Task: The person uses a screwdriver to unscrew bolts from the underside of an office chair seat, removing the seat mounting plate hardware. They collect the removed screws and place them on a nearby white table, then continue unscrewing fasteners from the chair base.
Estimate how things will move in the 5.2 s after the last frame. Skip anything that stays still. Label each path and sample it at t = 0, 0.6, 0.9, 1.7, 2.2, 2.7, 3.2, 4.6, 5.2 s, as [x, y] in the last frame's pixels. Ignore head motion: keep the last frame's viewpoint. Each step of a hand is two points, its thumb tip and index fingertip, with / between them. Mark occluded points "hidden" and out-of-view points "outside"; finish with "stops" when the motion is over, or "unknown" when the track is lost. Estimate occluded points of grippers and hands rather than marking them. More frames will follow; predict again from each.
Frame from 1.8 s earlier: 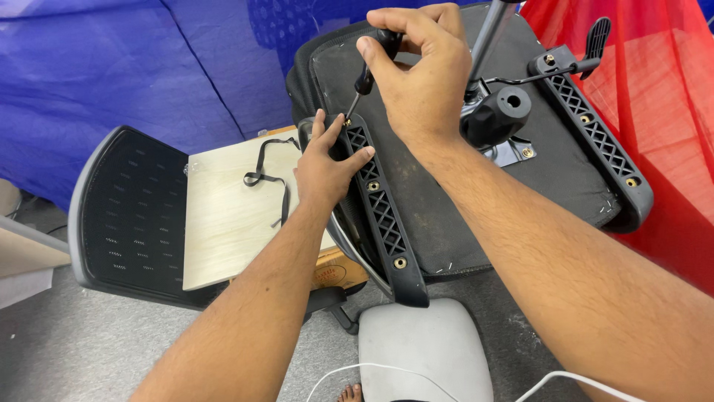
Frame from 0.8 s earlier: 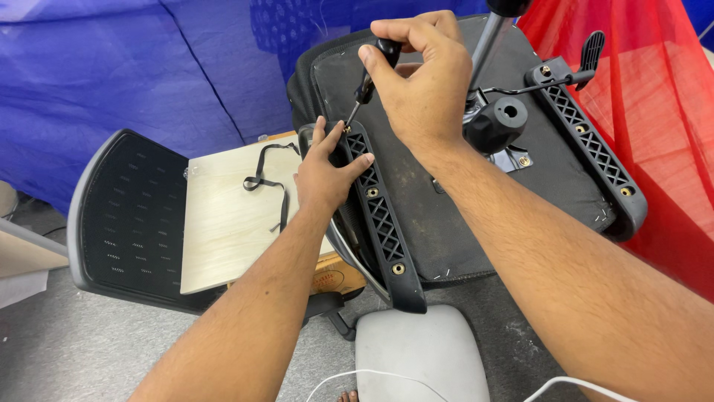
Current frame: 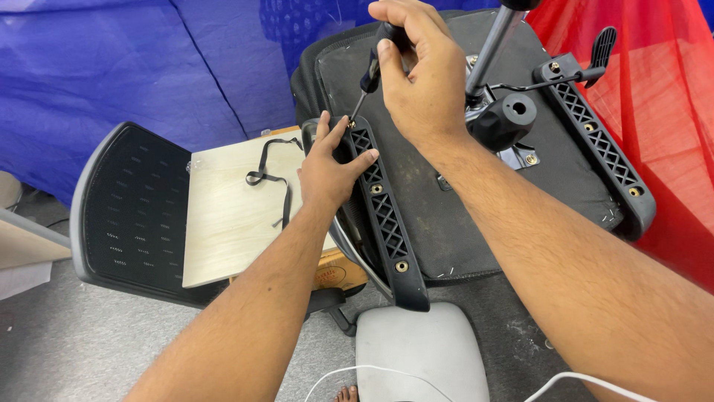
black-handled screwdriver: [373, 75] [373, 74] [366, 79] [360, 81] [360, 77] [356, 83] [359, 77] [370, 75] [378, 74]
right hand: [383, 41]/[372, 10] [384, 40]/[388, 13] [357, 42]/[366, 13] [351, 55]/[349, 29] [372, 48]/[357, 17] [353, 52]/[346, 33] [363, 48]/[359, 9] [381, 49]/[379, 12] [387, 39]/[388, 3]

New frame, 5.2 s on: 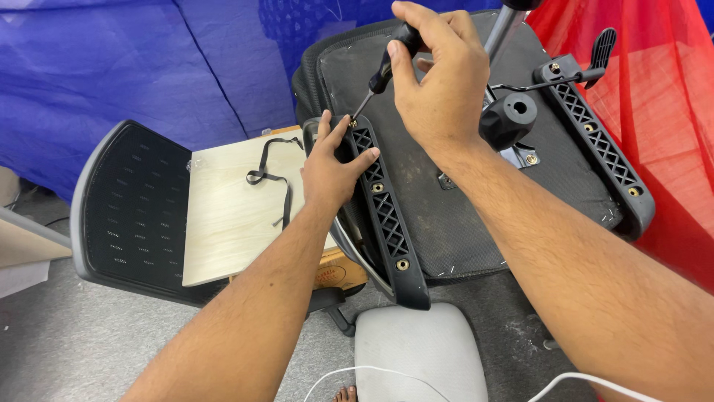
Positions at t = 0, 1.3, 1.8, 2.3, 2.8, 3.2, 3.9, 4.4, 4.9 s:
black-handled screwdriver: [383, 76] [361, 82] [366, 82] [375, 74] [358, 81] [367, 77] [365, 82] [382, 77] [372, 77]
right hand: [392, 41]/[393, 6] [353, 50]/[345, 20] [358, 52]/[359, 31] [379, 37]/[380, 2] [344, 49]/[348, 21] [371, 38]/[362, 24] [353, 45]/[354, 26] [388, 46]/[399, 22] [371, 39]/[378, 20]

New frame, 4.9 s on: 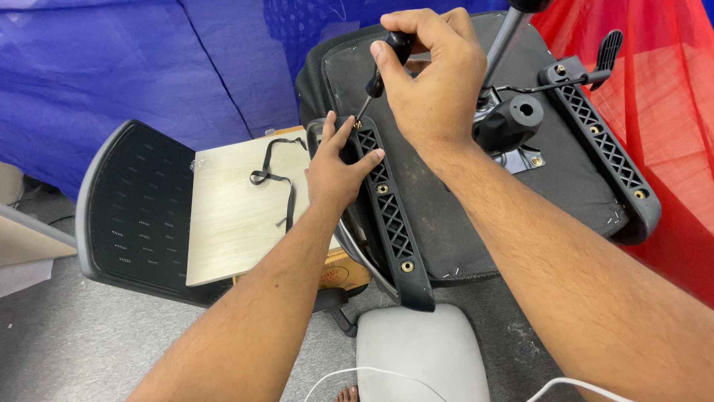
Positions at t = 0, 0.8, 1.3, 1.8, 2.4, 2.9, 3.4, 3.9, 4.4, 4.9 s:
right hand: [376, 40]/[383, 22] [376, 48]/[388, 30] [389, 52]/[392, 15] [388, 52]/[402, 19] [396, 38]/[402, 18] [369, 54]/[372, 26] [377, 49]/[388, 25] [385, 40]/[402, 28] [391, 37]/[394, 22] [390, 42]/[395, 24]

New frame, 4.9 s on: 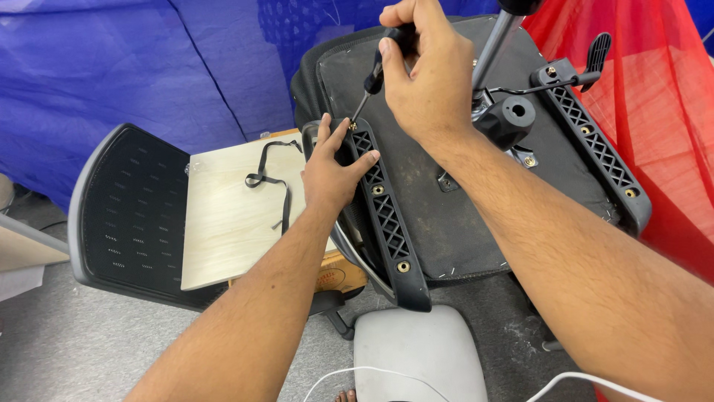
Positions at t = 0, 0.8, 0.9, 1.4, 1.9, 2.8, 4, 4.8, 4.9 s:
black-handled screwdriver: [377, 76] [366, 78] [368, 77] [362, 87] [367, 86] [376, 92] [380, 85] [371, 76] [366, 77]
right hand: [385, 44]/[389, 26] [361, 40]/[367, 13] [372, 42]/[369, 13] [357, 54]/[358, 35] [363, 62]/[375, 37] [384, 67]/[388, 46] [394, 69]/[396, 30] [381, 47]/[371, 2] [371, 50]/[364, 10]

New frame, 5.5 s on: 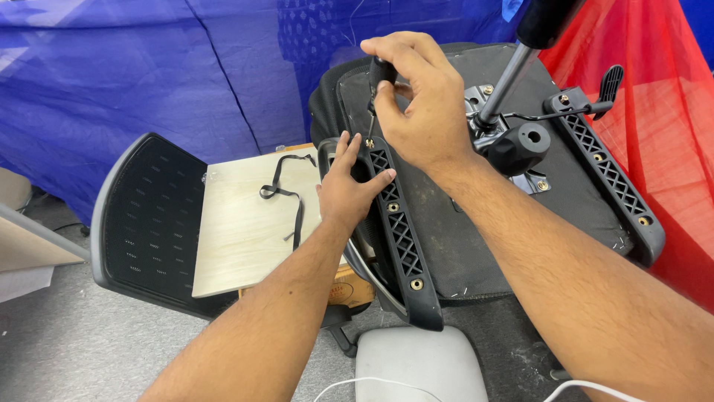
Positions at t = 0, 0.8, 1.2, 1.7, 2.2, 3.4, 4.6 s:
black-handled screwdriver: [375, 102] [378, 105] [382, 102] [387, 106] [414, 104] [446, 119] [392, 98]
left hand: [395, 178]/[357, 135] [395, 177]/[357, 135] [395, 177]/[356, 134] [395, 177]/[355, 134] [397, 176]/[358, 134] [375, 146]/[369, 139] [376, 159]/[330, 133]
right hand: [383, 82]/[365, 48] [363, 85]/[363, 59] [384, 86]/[378, 41] [384, 77]/[381, 54] [434, 89]/[439, 51] [476, 100]/[495, 74] [389, 74]/[401, 42]

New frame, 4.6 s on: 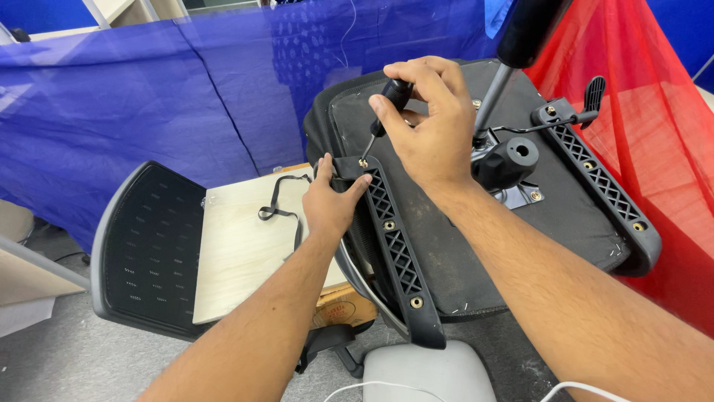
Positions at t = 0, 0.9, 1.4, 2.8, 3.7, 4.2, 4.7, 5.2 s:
right hand: [376, 101]/[385, 72] [377, 99]/[380, 60] [367, 111]/[374, 94] [370, 110]/[371, 89] [390, 100]/[391, 73] [381, 101]/[376, 72] [372, 106]/[377, 77] [384, 103]/[382, 80]

